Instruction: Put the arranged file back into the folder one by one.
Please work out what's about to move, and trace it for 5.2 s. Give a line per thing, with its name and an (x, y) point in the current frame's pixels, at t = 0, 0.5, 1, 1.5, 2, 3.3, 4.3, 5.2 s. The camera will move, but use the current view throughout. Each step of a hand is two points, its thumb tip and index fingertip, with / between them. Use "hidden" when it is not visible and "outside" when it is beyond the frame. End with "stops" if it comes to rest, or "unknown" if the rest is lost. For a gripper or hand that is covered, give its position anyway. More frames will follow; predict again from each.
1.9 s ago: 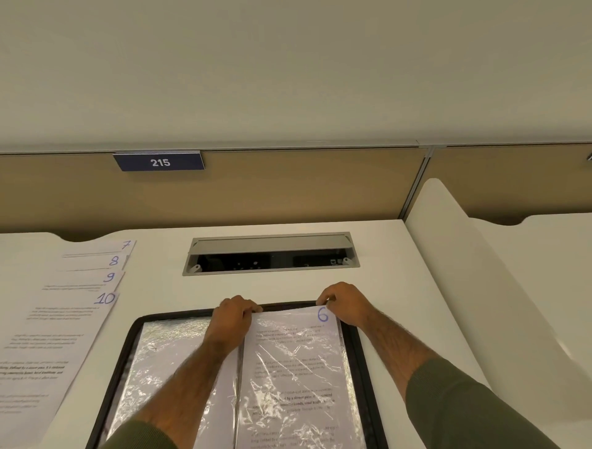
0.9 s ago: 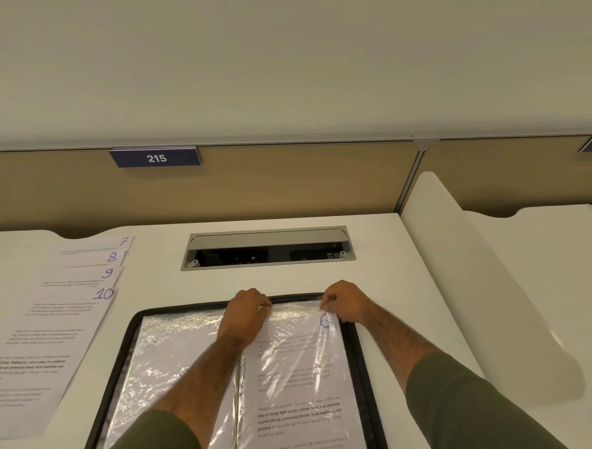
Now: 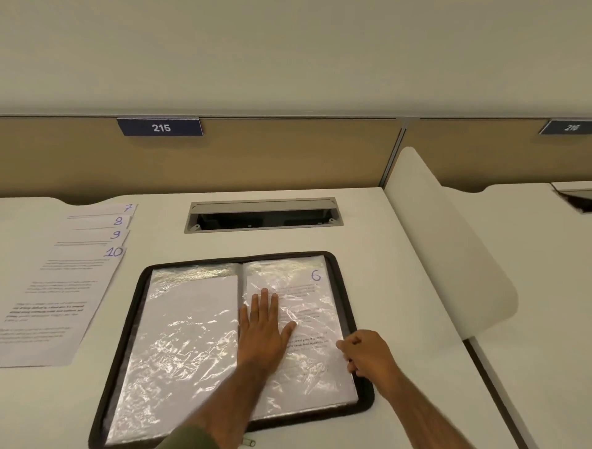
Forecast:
printed sheet numbered 6: (294, 338) (306, 329) (295, 326) (296, 330) (255, 305) (266, 318) stops
clear plastic sleeve: (294, 331) (299, 330) (290, 326) (291, 329) (245, 304) (213, 296) stops
left hand: (293, 321)/(271, 292) (271, 369)/(259, 333) (266, 371)/(257, 336) (263, 370)/(254, 332) (161, 355)/(150, 321) (14, 314)/(25, 301) (66, 260)/(58, 238) (70, 267)/(62, 244)
right hand: (340, 345)/(347, 354) (291, 402)/(340, 386) (294, 361)/(335, 340) (303, 364)/(310, 361) (187, 390)/(199, 367) (39, 324)/(74, 330) (109, 214)/(126, 204) (135, 203)/(126, 201)

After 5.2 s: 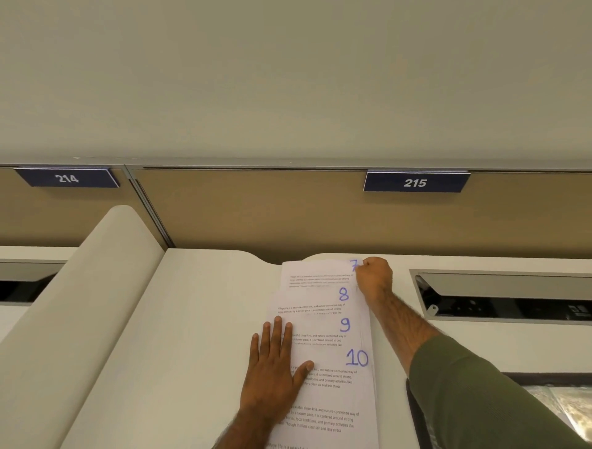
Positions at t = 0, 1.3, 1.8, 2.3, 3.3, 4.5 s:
printed sheet numbered 7: (319, 278) (434, 317) outside outside outside outside
clear plastic sleeve: (574, 412) (574, 412) (574, 412) (574, 412) (574, 412) outside
left hand: (307, 361)/(286, 324) (317, 365)/(300, 339) outside outside outside outside
right hand: (362, 272)/(364, 275) (502, 309)/(496, 322) outside outside outside outside

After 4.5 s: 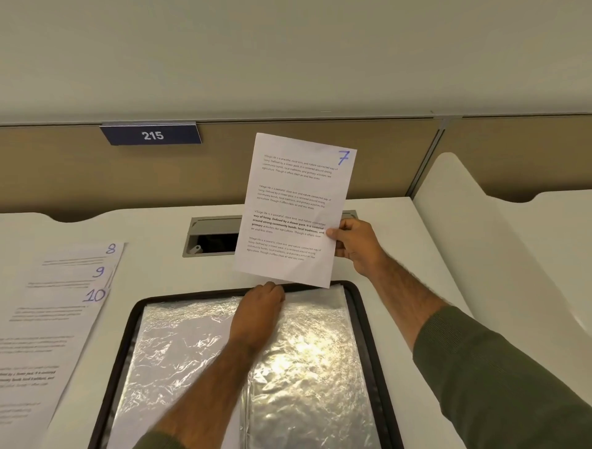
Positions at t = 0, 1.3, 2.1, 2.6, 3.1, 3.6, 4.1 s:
printed sheet numbered 7: (294, 209) (300, 210) (297, 213) (288, 231) (291, 235) (291, 232) (285, 241)
left hand: (274, 307)/(281, 305) (289, 301)/(291, 306) (291, 297)/(300, 296) (286, 297)/(292, 293) (260, 298)/(268, 296) (262, 293)/(268, 289) (260, 292)/(264, 291)
right hand: (328, 233)/(328, 231) (332, 235)/(333, 233) (327, 237)/(327, 238) (326, 241)/(326, 245) (330, 242)/(331, 242) (329, 240)/(330, 238) (322, 249)/(324, 247)

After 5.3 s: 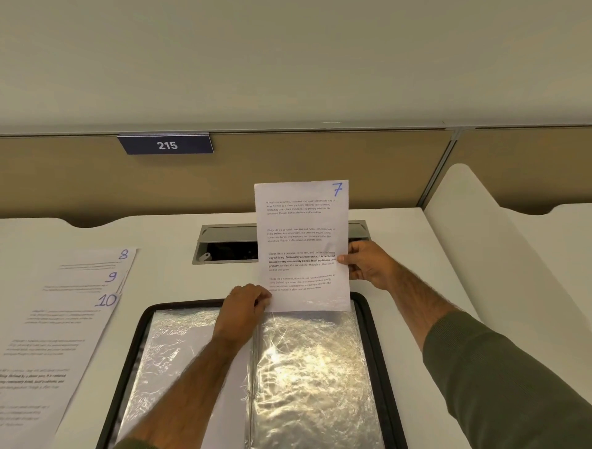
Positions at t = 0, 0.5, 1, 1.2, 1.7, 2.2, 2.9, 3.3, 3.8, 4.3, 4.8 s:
printed sheet numbered 7: (302, 247) (308, 243) (298, 253) (292, 263) (303, 292) (307, 328) (305, 350) (309, 373) (313, 377) (313, 382) (312, 386)
left hand: (266, 300)/(270, 296) (271, 311)/(273, 310) (269, 300)/(274, 298) (270, 297)/(275, 289) (261, 274)/(254, 261) (265, 276)/(262, 263) (260, 285)/(267, 271) (262, 301)/(271, 295) (273, 306)/(277, 297) (284, 309)/(283, 303) (288, 312)/(288, 310)
right hand: (337, 260)/(338, 257) (341, 257)/(341, 255) (333, 260)/(333, 258) (328, 267)/(330, 266) (333, 285)/(335, 287) (337, 286)/(344, 289) (343, 287)/(337, 273) (344, 291)/(336, 291) (339, 308)/(336, 297) (342, 306)/(342, 305) (341, 305)/(342, 307)

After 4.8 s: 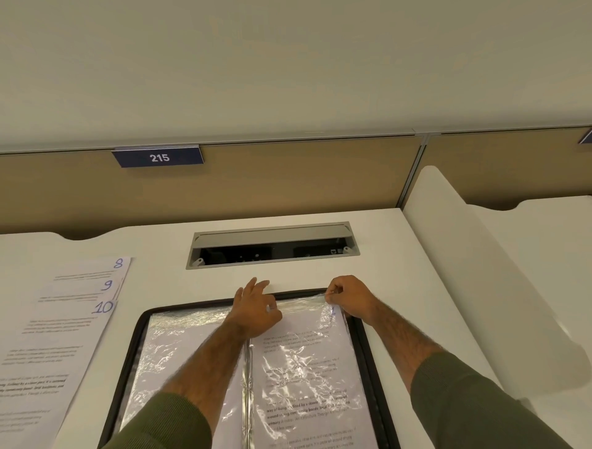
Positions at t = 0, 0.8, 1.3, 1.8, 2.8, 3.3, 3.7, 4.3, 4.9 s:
printed sheet numbered 7: (305, 381) (310, 386) (286, 393) (208, 396) (206, 359) stops
clear plastic sleeve: (305, 374) (310, 382) (284, 390) (209, 387) (223, 343) stops
left hand: (279, 308)/(279, 307) (248, 434)/(227, 386) outside/(163, 417) outside/(81, 435) outside outside (11, 350)/(19, 314) (11, 350)/(22, 314) (3, 347)/(11, 310)
right hand: (328, 298)/(329, 300) (360, 426)/(366, 426) outside outside (38, 402)/(93, 362) outside/(63, 314) (62, 288)/(99, 269) (88, 265)/(111, 249) (114, 246)/(116, 253)

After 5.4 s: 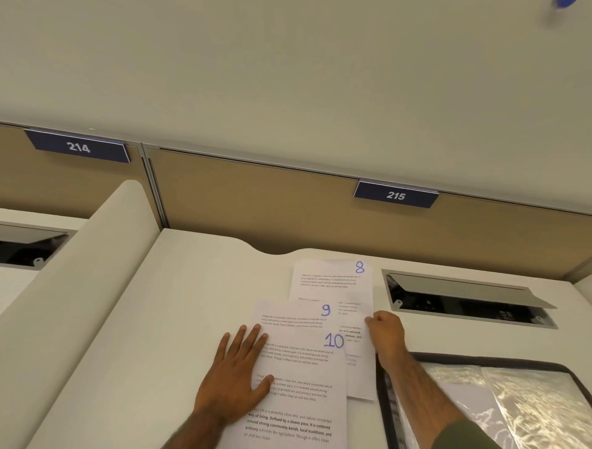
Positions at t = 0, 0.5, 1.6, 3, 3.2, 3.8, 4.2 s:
printed sheet numbered 8: (338, 305) (433, 357) outside outside (584, 308) (543, 287) (544, 292)
left hand: (269, 376)/(263, 334) (290, 349)/(277, 323) outside (524, 404)/(529, 407) (539, 400)/(531, 386) (538, 371)/(536, 375) (534, 391)/(544, 394)
right hand: (367, 317)/(367, 326) (495, 370)/(488, 382) outside outside outside (589, 325)/(588, 323) outside/(587, 328)

